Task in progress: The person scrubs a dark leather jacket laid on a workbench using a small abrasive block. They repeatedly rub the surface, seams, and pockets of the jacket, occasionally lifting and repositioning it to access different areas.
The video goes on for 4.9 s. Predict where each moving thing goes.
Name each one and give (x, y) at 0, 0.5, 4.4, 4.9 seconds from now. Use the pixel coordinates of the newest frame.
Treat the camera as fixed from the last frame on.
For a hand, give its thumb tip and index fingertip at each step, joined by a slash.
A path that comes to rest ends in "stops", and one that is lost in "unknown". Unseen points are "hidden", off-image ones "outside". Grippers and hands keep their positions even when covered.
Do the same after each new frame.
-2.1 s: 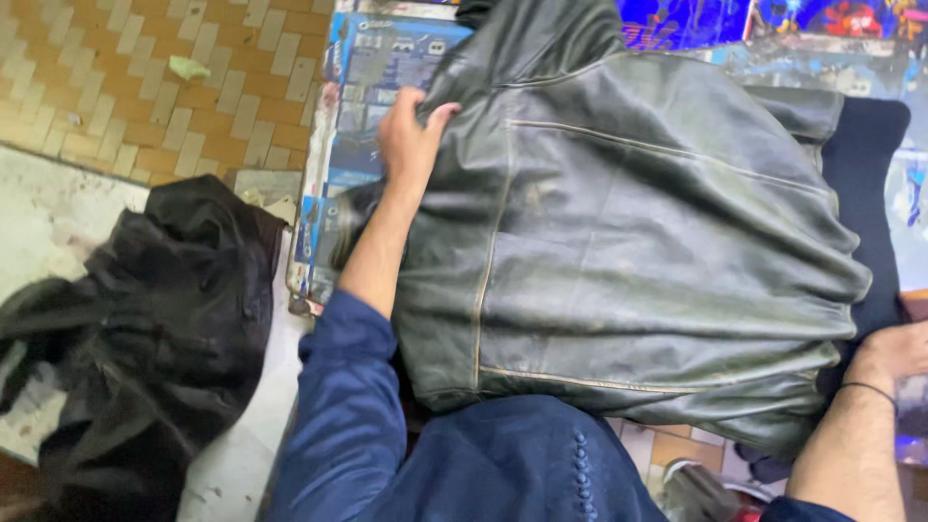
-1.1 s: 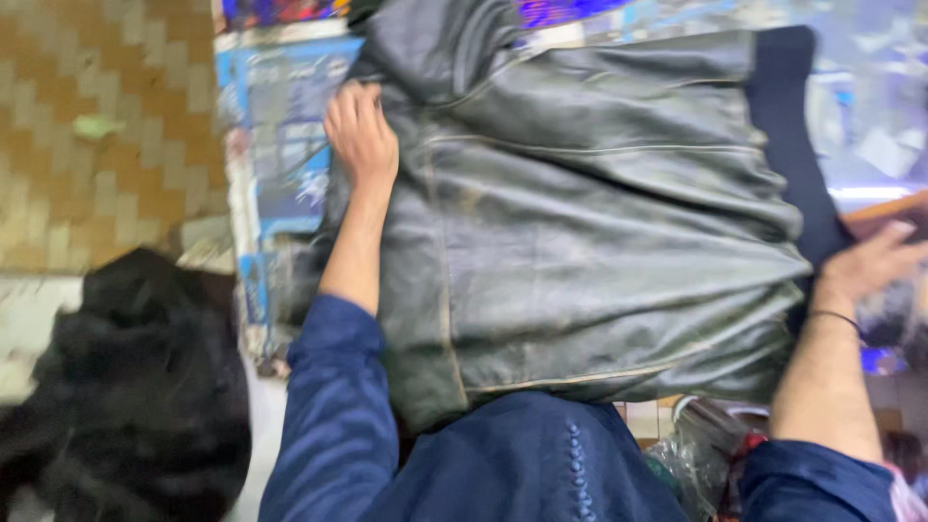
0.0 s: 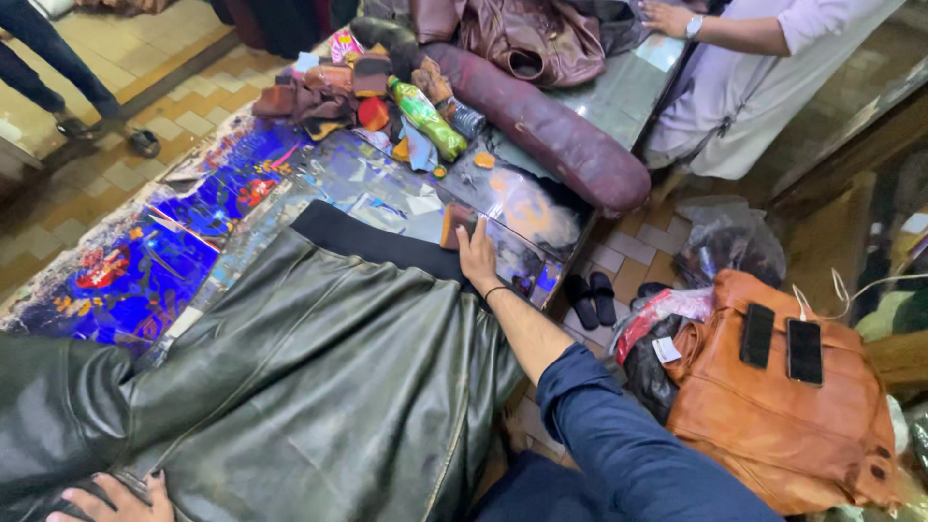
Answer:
small orange and brown abrasive block: (458, 226) (484, 230) (529, 203) (471, 277)
left hand: (159, 446)/(86, 454) (225, 474)/(171, 484) unknown
right hand: (454, 214)/(481, 198) (484, 221)/(493, 209) (531, 196)/(529, 188) (480, 268)/(469, 258)

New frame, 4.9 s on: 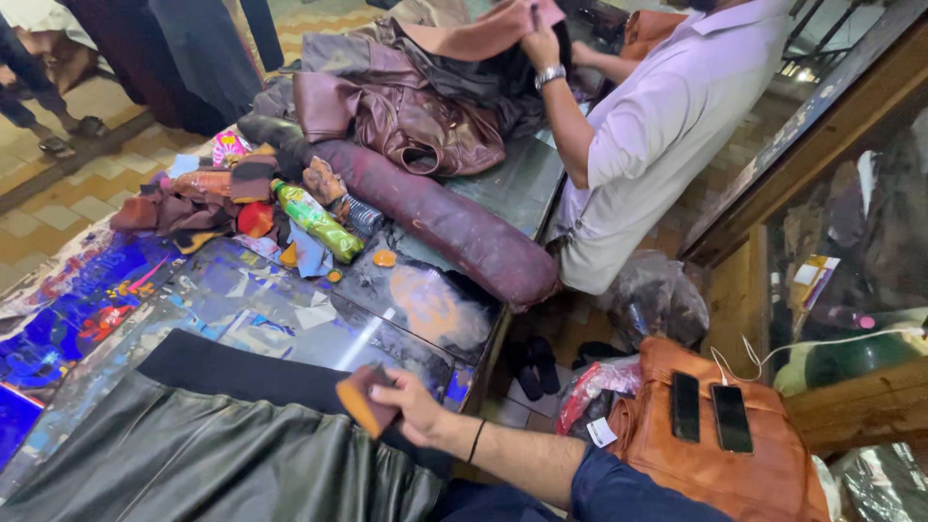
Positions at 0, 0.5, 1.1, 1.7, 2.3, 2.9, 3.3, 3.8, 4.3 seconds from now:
small orange and brown abrasive block: (368, 399) outside outside outside outside outside outside outside outside
left hand: (364, 460)/(366, 467) (371, 503)/(384, 513) outside unknown
right hand: (376, 390)/(364, 377) outside outside/(297, 517) outside outside outside outside/(298, 517) outside/(304, 512) outside/(306, 511)

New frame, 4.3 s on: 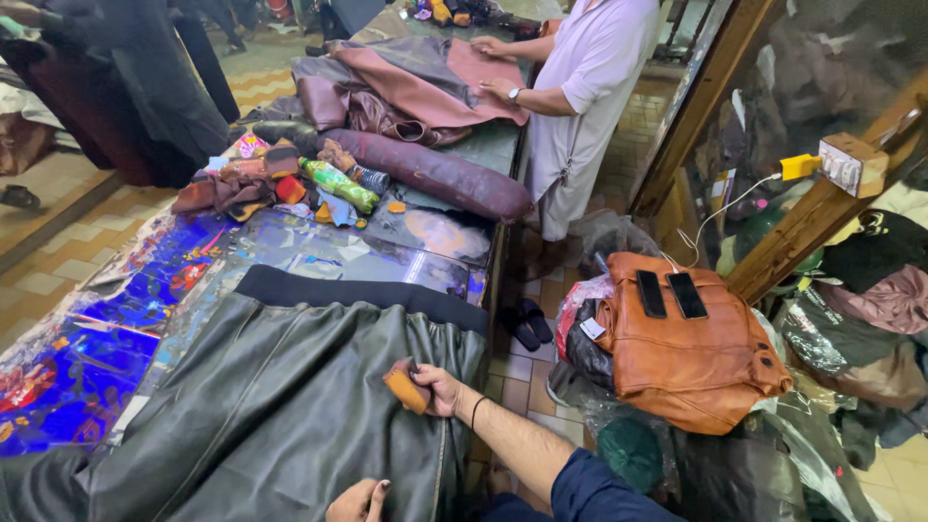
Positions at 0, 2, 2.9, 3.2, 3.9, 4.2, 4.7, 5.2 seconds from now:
dark green leather jacket: (283, 423) (283, 423) (283, 423) (318, 467) (319, 464) (324, 462) (314, 468) (313, 474)
small orange and brown abrasive block: (407, 386) (397, 398) (422, 369) (424, 369) (381, 398) outside outside outside
right hand: (408, 370)/(387, 369) (395, 383)/(377, 381) (415, 349)/(396, 355) (417, 351)/(395, 354) (380, 382)/(362, 381) outside outside/(135, 517) outside

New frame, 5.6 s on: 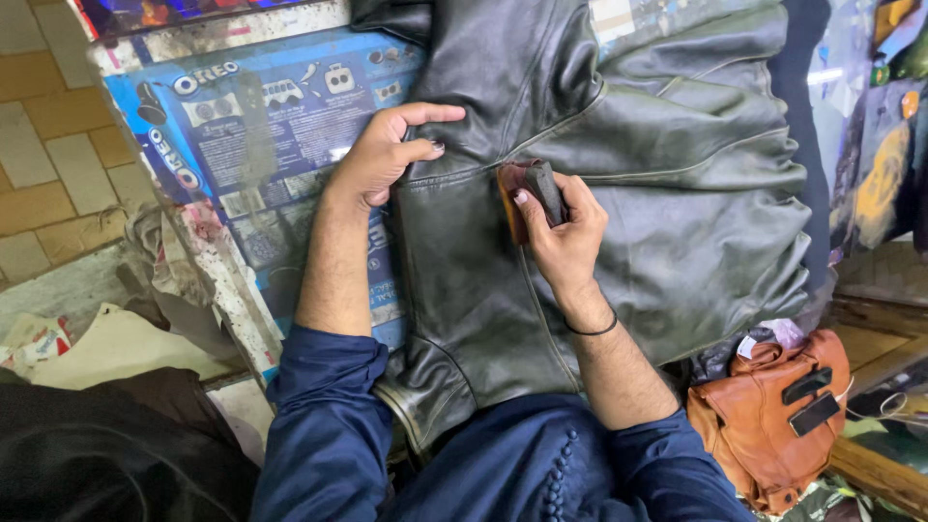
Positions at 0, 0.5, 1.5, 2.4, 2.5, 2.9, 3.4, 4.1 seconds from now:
dark green leather jacket: (624, 235) (622, 238) (629, 235) (616, 233) (616, 233) (618, 233) (606, 223) (619, 230)
small orange and brown abrasive block: (529, 199) (551, 203) (553, 175) (481, 191) (495, 189) (521, 199) (433, 213) (510, 195)
left hand: (440, 155)/(462, 117) (447, 144)/(431, 80) (441, 124)/(455, 114) (444, 128)/(449, 123) (443, 129)/(449, 122) (436, 149)/(440, 120) (445, 152)/(432, 129) (439, 153)/(431, 134)
right hand: (524, 191)/(538, 175) (548, 192)/(557, 182) (534, 178)/(551, 168) (483, 195)/(502, 181) (494, 189)/(510, 175) (514, 200)/(530, 184) (460, 230)/(443, 203) (500, 203)/(506, 179)

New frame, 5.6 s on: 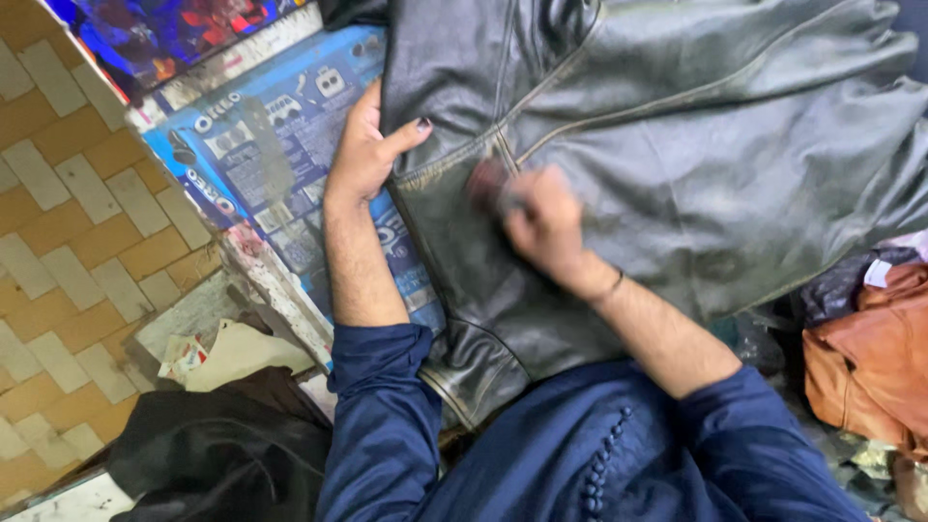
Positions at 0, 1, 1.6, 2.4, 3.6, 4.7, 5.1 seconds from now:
dark green leather jacket: (660, 181) (669, 188) (651, 176) (662, 195) (657, 193) (658, 210) (660, 208)
small orange and brown abrasive block: (494, 188) (486, 219) (499, 263) (435, 214) (447, 241) (468, 230) (457, 215)
left hand: (428, 128)/(417, 67) (418, 123)/(409, 72) (389, 172)/(373, 151) (457, 262)/(434, 263) (445, 209)/(418, 208) (479, 282)/(437, 284) (487, 283)/(439, 291)
right hand: (493, 216)/(484, 197) (508, 236)/(486, 212) (518, 261)/(492, 250) (466, 213)/(417, 217) (461, 215)/(430, 240) (496, 205)/(456, 228) (491, 207)/(460, 209)

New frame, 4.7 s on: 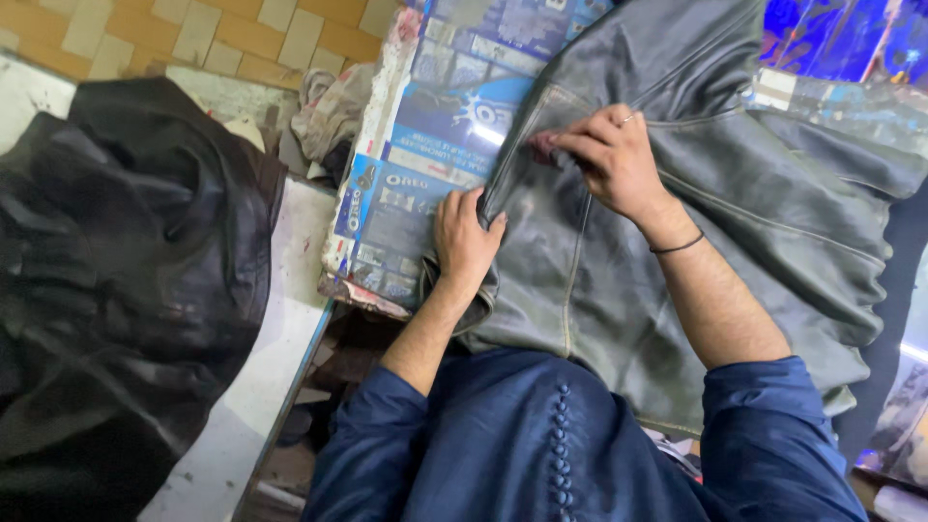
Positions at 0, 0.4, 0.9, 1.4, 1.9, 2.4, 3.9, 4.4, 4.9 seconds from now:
dark green leather jacket: (667, 268) (674, 262) (673, 268) (668, 266) (671, 266) (669, 269) (673, 259) (672, 253) (676, 248)
small orange and brown abrasive block: (555, 149) (556, 137) (585, 183) (513, 194) (520, 181) (521, 187) (542, 224) (505, 247) (528, 184)
left hand: (504, 216)/(480, 187) (510, 221)/(480, 188) (503, 211)/(486, 196) (504, 211)/(492, 202) (506, 226)/(487, 193) (507, 231)/(474, 184) (490, 179)/(497, 174) (507, 178)/(512, 181) (498, 119)/(528, 143)
right hand: (585, 155)/(555, 135) (578, 156)/(565, 131) (592, 186)/(596, 157) (537, 206)/(512, 197) (540, 192)/(513, 180) (528, 208)/(502, 191) (545, 218)/(552, 199) (520, 267)/(510, 228) (541, 206)/(549, 172)

